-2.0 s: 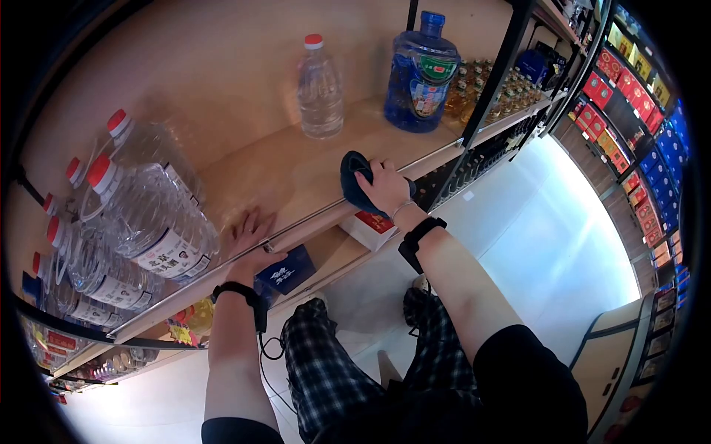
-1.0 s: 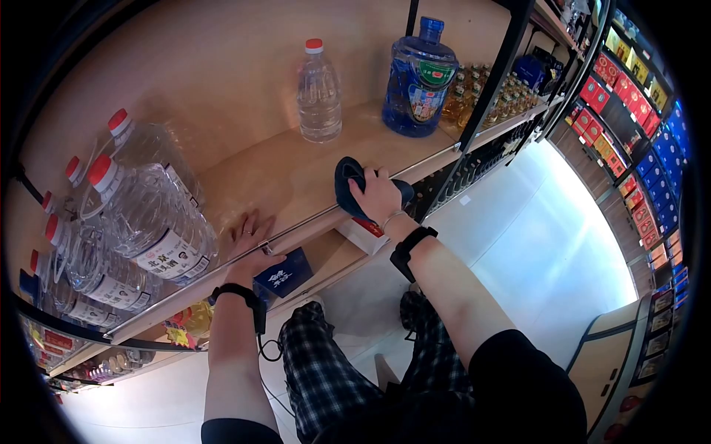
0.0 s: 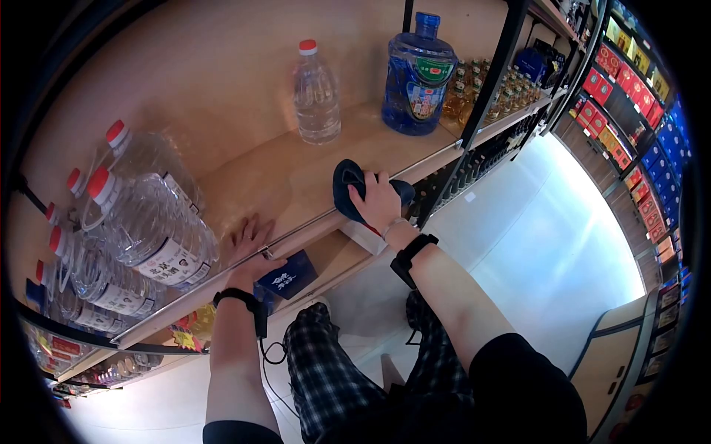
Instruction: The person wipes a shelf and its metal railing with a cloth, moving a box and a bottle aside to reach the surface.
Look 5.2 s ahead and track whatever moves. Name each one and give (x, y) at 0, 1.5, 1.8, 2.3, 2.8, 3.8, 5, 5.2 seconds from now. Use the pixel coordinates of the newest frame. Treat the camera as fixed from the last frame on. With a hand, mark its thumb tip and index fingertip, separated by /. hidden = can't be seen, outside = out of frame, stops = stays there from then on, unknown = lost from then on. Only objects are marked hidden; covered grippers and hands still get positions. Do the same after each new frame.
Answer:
dark blue cloth: (357, 193) (370, 187) (366, 190) (325, 213) (363, 189) (335, 206) (356, 193) (334, 208)
right hand: (350, 187)/(365, 175) (365, 176)/(379, 165) (359, 176)/(375, 168) (312, 205)/(329, 193) (358, 178)/(372, 167) (325, 198)/(341, 183) (348, 184)/(365, 173) (324, 198)/(342, 184)

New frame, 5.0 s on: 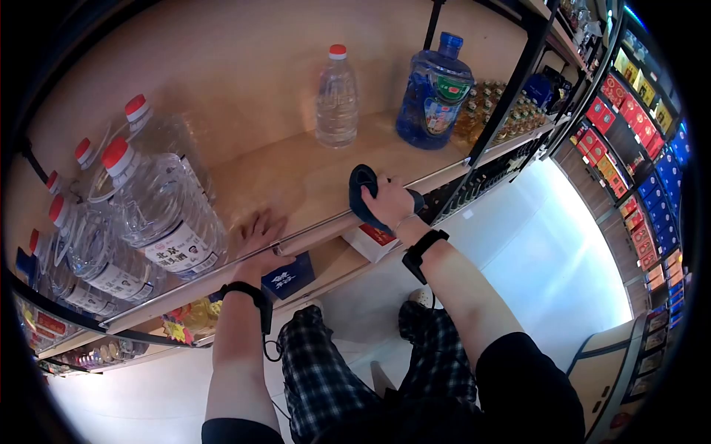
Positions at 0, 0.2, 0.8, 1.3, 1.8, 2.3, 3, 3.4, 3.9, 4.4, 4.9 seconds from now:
dark blue cloth: (370, 199) (348, 210) (370, 197) (375, 196) (348, 210) (371, 199) (367, 203) stops
left hand: (290, 265)/(283, 220) (290, 265)/(282, 217) (289, 265)/(281, 219) (289, 265)/(282, 220) (289, 265)/(283, 220) (289, 265)/(281, 219) (292, 261)/(277, 222) (498, 414)/(489, 374) outside/(528, 427) outside/(545, 425) (367, 293)/(354, 283)
right hand: (363, 189)/(380, 180) (340, 200)/(358, 188) (368, 187)/(383, 177) (371, 190)/(386, 182) (339, 203)/(356, 194) (367, 189)/(383, 178) (358, 190)/(374, 183) stops

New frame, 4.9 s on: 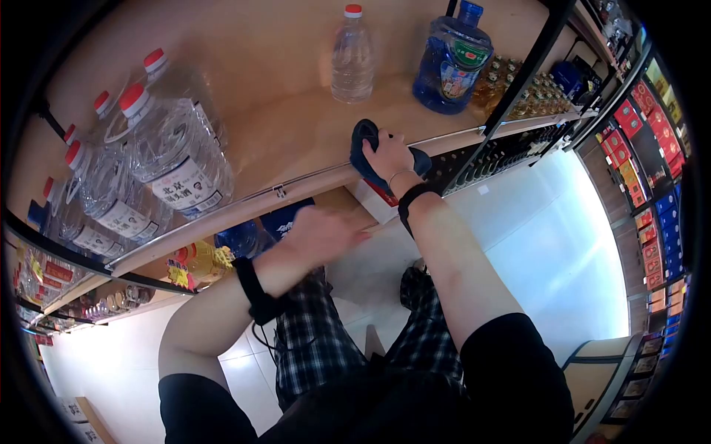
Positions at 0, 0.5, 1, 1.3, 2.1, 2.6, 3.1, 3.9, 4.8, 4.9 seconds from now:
dark blue cloth: (372, 155) (373, 155) (373, 155) (373, 155) (358, 158) (408, 145) (359, 159) (396, 147) (328, 174) (329, 174)
left hand: (358, 240)/(347, 229) (293, 205)/(284, 191) (278, 220)/(278, 196) (280, 212)/(276, 175) (292, 208)/(286, 168) stops

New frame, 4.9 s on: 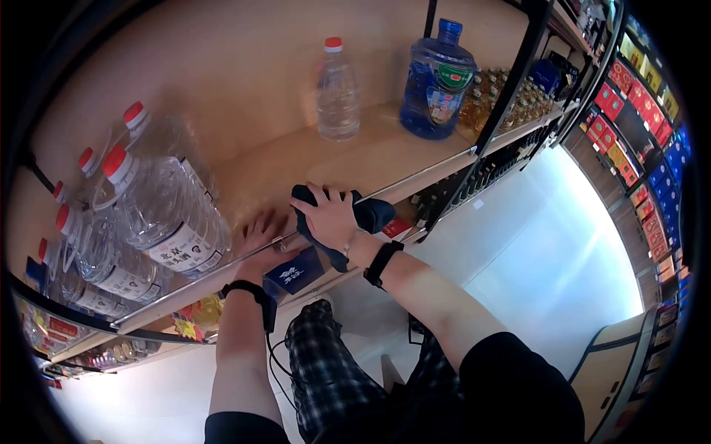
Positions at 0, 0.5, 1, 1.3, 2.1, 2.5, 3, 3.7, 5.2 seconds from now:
dark blue cloth: (328, 222) (353, 214) (380, 200) (334, 220) (354, 211) (373, 201) (361, 208) (361, 201) (380, 191)
right hand: (308, 216)/(297, 199) (341, 195)/(343, 179) (374, 173)/(381, 158) (324, 199)/(334, 185) (349, 189)/(353, 172) (370, 171)/(376, 160) (349, 191)/(358, 172) (341, 188)/(350, 158) (379, 160)/(390, 145)

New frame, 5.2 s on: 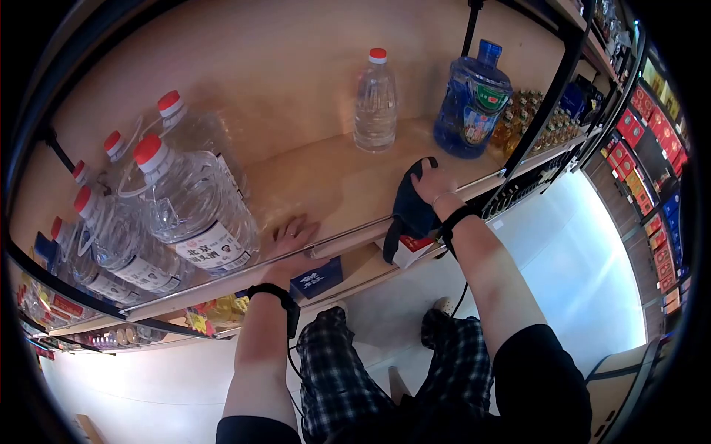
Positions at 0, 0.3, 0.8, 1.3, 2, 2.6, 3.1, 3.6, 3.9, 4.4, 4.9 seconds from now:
dark blue cloth: (412, 206) (404, 210) (361, 225) (361, 225) (382, 220) (411, 209) (421, 207) (416, 208) (399, 213) (376, 223) (343, 232)
right hand: (414, 175)/(426, 162) (406, 182)/(418, 171) (360, 201)/(372, 192) (362, 201)/(373, 189) (384, 193)/(394, 178) (416, 178)/(426, 166) (425, 176)/(435, 165) (422, 179)/(435, 168) (406, 186)/(420, 173) (379, 197)/(393, 183) (340, 213)/(353, 199)

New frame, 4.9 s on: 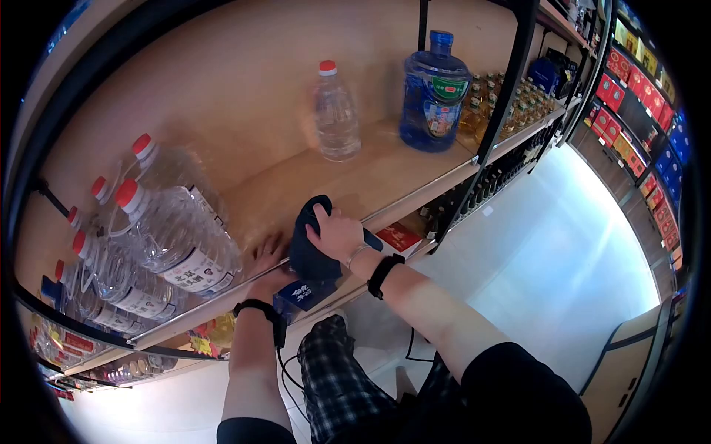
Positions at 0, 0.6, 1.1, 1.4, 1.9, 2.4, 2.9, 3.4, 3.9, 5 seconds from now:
dark blue cloth: (314, 243) (354, 227) (375, 216) (375, 216) (373, 217) (373, 218) (374, 218) (374, 216) (373, 216) (359, 228)
left hand: (299, 275)/(289, 239) (302, 278)/(291, 239) (302, 278)/(291, 240) (302, 277)/(292, 240) (302, 277)/(292, 240) (308, 288)/(286, 261) (219, 242)/(219, 231) (183, 237)/(193, 219) (174, 259)/(160, 253) (319, 253)/(317, 240)
right hand: (309, 226)/(320, 210) (354, 204)/(364, 189) (379, 189)/(388, 172) (378, 191)/(387, 173) (375, 190)/(385, 180) (375, 189)/(385, 181) (375, 190)/(385, 181) (375, 190)/(386, 181) (376, 190)/(386, 181) (358, 203)/(369, 189)

